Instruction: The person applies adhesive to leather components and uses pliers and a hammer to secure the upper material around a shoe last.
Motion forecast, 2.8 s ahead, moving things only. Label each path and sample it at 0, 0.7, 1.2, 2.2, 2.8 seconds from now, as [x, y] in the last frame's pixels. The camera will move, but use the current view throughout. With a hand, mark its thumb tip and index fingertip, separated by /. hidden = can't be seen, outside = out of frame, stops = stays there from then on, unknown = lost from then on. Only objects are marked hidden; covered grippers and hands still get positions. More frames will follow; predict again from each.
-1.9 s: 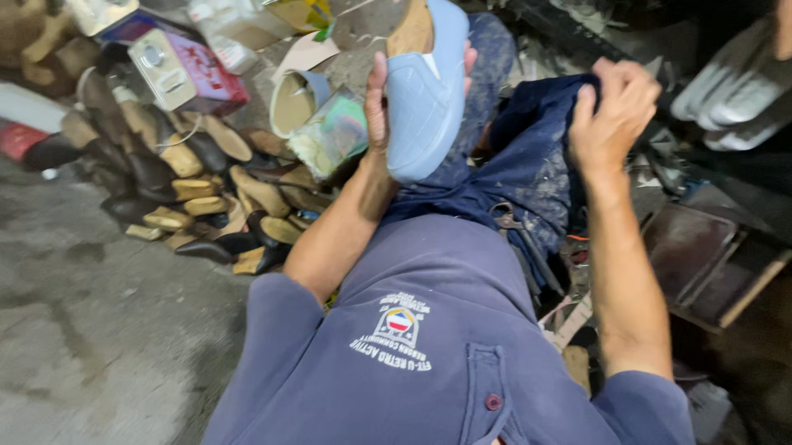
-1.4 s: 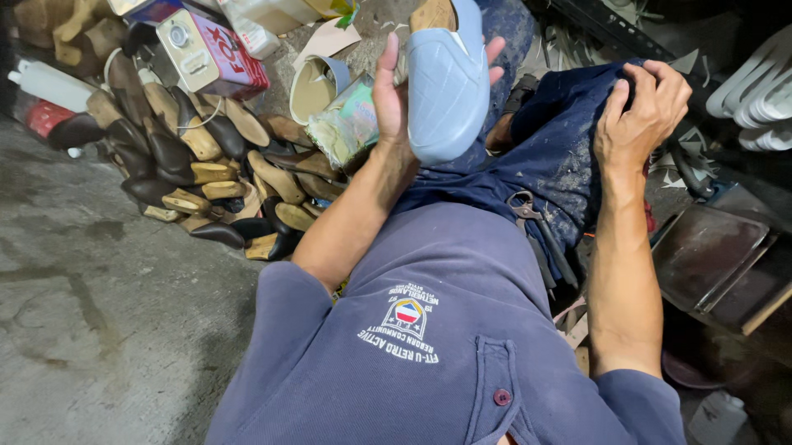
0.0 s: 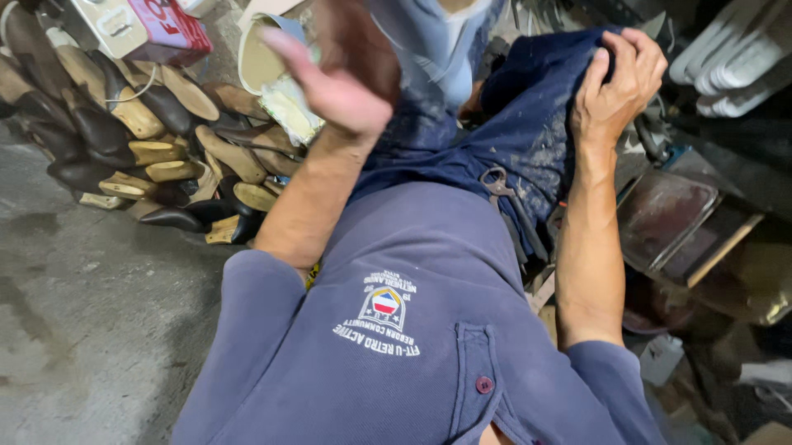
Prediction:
light blue shoe on wooden last: [443, 31] [463, 97] [459, 80] [422, 5] [427, 23]
left hand: [262, 36]/outside [399, 65]/[474, 83] [390, 56]/[470, 68] outside outside

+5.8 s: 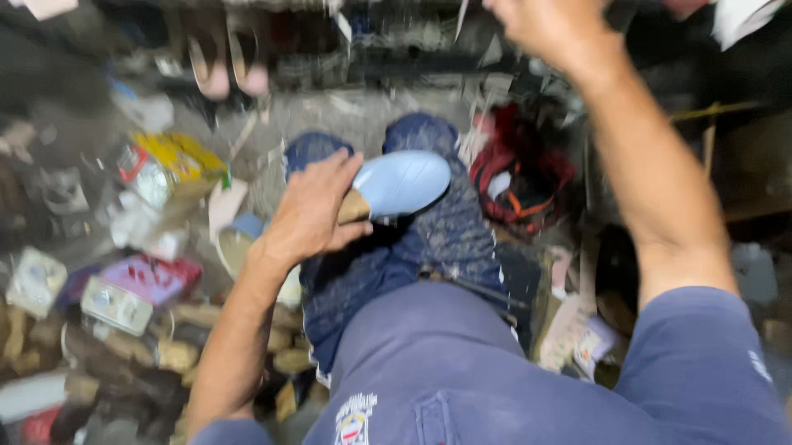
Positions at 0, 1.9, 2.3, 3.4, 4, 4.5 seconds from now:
light blue shoe upper with beige lining: [240, 245] [244, 258] [251, 263] [256, 231] [260, 164] [367, 231]
left hand: [370, 237]/[362, 166] [255, 264]/[250, 261] [264, 222]/[262, 225] [261, 224]/[246, 219] [207, 226]/[200, 200] [330, 255]/[336, 242]
right hand: [527, 16]/[519, 13] [449, 157]/[444, 134] [428, 182]/[429, 159] [445, 159]/[448, 144] [359, 196]/[381, 136] [362, 304]/[362, 271]

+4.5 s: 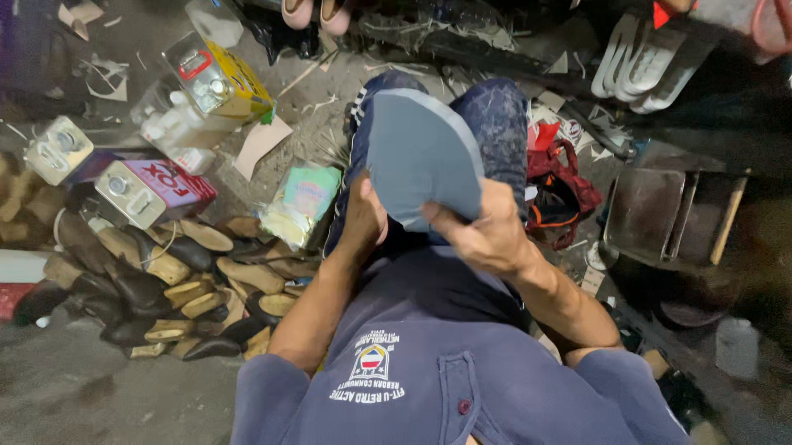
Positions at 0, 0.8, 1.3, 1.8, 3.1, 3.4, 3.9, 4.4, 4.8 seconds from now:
light blue shoe upper with beige lining: [423, 158] [388, 280] [421, 275] [401, 270] [389, 205] [401, 191] [417, 186] [431, 185] [411, 181]
metal tin with green wrapper: [301, 205] [301, 205] [301, 205] [301, 205] [301, 205] [301, 205] [301, 205] [301, 205] [305, 185]
left hand: [390, 163]/[395, 156] [434, 233]/[423, 236] [430, 234]/[424, 239] [435, 229]/[421, 244] [400, 231]/[397, 227] [419, 193]/[419, 190] [288, 83]/[286, 81] [266, 204]/[237, 213] [283, 182]/[273, 192]
right hand: [421, 206]/[427, 176] [441, 216]/[435, 214] [440, 222]/[433, 219] [435, 228]/[434, 223] [456, 125]/[446, 120] [461, 136]/[459, 125] [495, 174]/[494, 166] [514, 122]/[507, 118] [492, 115]/[489, 109]

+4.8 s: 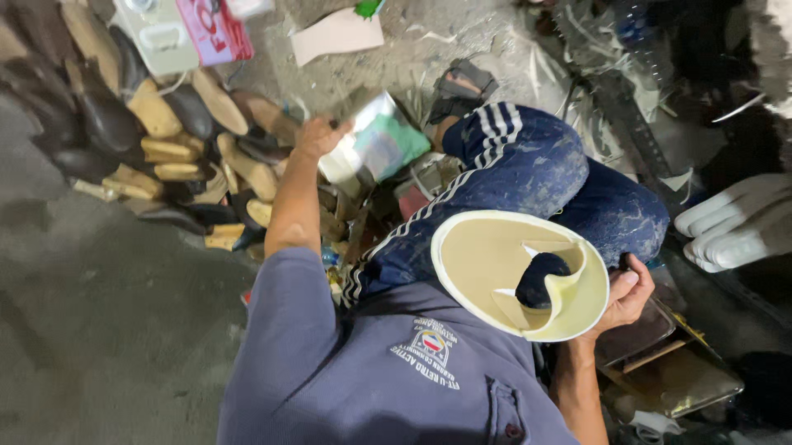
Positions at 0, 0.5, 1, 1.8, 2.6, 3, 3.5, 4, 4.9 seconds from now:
light blue shoe upper with beige lining: [520, 276] [514, 287] [523, 326] stops
metal tin with green wrapper: [375, 140] [382, 148] [584, 255] [637, 297] [617, 289] [620, 278] [633, 296] [632, 294] [636, 303]
cream heel stiffener strip: hidden hidden [587, 256] [643, 291] [645, 298] [673, 310] [676, 310] [672, 307] [661, 302]
left hand: [354, 124]/[330, 116] [373, 167]/[335, 128] [496, 266]/[509, 242] [613, 375]/[619, 354] [568, 352]/[642, 337] [571, 326]/[653, 317] [637, 332]/[661, 318] [633, 325]/[656, 313] [592, 310]/[646, 315]
right hand: [633, 275]/[629, 259] [634, 290]/[630, 274] [571, 366]/[676, 320] [731, 334]/[704, 350] [713, 381]/[723, 374] [643, 378]/[645, 372] [658, 369]/[636, 374] [652, 352]/[649, 351] outside

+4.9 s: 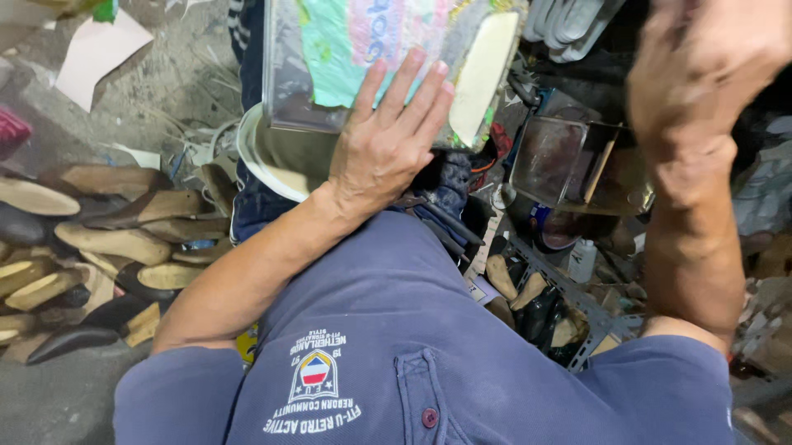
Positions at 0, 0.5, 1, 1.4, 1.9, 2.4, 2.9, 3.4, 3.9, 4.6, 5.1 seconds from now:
light blue shoe upper with beige lining: [287, 156] [287, 156] [287, 156] [287, 156] [313, 187] [299, 216] [348, 286] [371, 255] [295, 185] [327, 160] [340, 171]
metal tin with green wrapper: [390, 59] [391, 55] [372, 66] [380, 72] [108, 103] [150, 160] [170, 134] stops
cream heel stiffener strip: [483, 77] [481, 73] [610, 84] [460, 176] [470, 157] [469, 162] [469, 169] [483, 156] [466, 167] [364, 128] [368, 137]
left hand: [413, 125]/[450, 86] [417, 155]/[448, 82] [422, 161]/[391, 86] [277, 30]/outside [21, 138]/[49, 99] [160, 200]/[165, 198] [391, 227]/[356, 215] [361, 188]/[345, 179] [339, 172]/[327, 142] [294, 160]/[275, 126] [326, 152]/[313, 112]
right hand: outside/[687, 15] [472, 127]/[477, 138] [633, 122]/[621, 126] [426, 237]/[439, 199] [415, 167]/[425, 151] [437, 164]/[433, 144] [381, 208]/[385, 163] [403, 159]/[397, 159] [473, 171]/[474, 171] [380, 114]/[386, 109] [382, 120]/[385, 115]

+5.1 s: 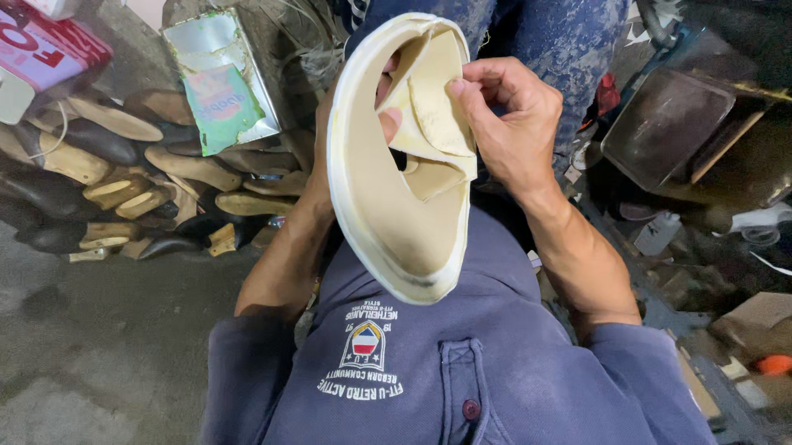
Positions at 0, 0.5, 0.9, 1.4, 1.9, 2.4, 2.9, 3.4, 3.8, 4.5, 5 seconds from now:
light blue shoe upper with beige lining: [402, 161] [420, 169] [421, 214] [436, 235] [432, 204] [449, 225] [434, 253] [444, 259] [439, 255] [445, 275] [430, 252]
cream heel stiffener strip: [439, 101] [426, 113] [445, 136] hidden hidden hidden hidden hidden hidden hidden hidden
left hand: [389, 114]/[379, 65] [398, 111]/[387, 60] [409, 145]/[409, 87] [420, 152]/[415, 96] [400, 144]/[384, 69] [403, 112]/[403, 77] [401, 136]/[399, 128] [420, 137]/[420, 117] [405, 133]/[408, 117] [436, 170]/[430, 137] [404, 137]/[412, 126]
right hand: [459, 81]/[463, 75] [449, 78]/[462, 70] [449, 86]/[436, 75] [457, 133]/[446, 119] [477, 127]/[455, 112] [455, 160]/[480, 124] [450, 141]/[493, 120] [491, 152]/[484, 92] [437, 167]/[459, 173] [454, 141]/[456, 143] [455, 145]/[456, 137]

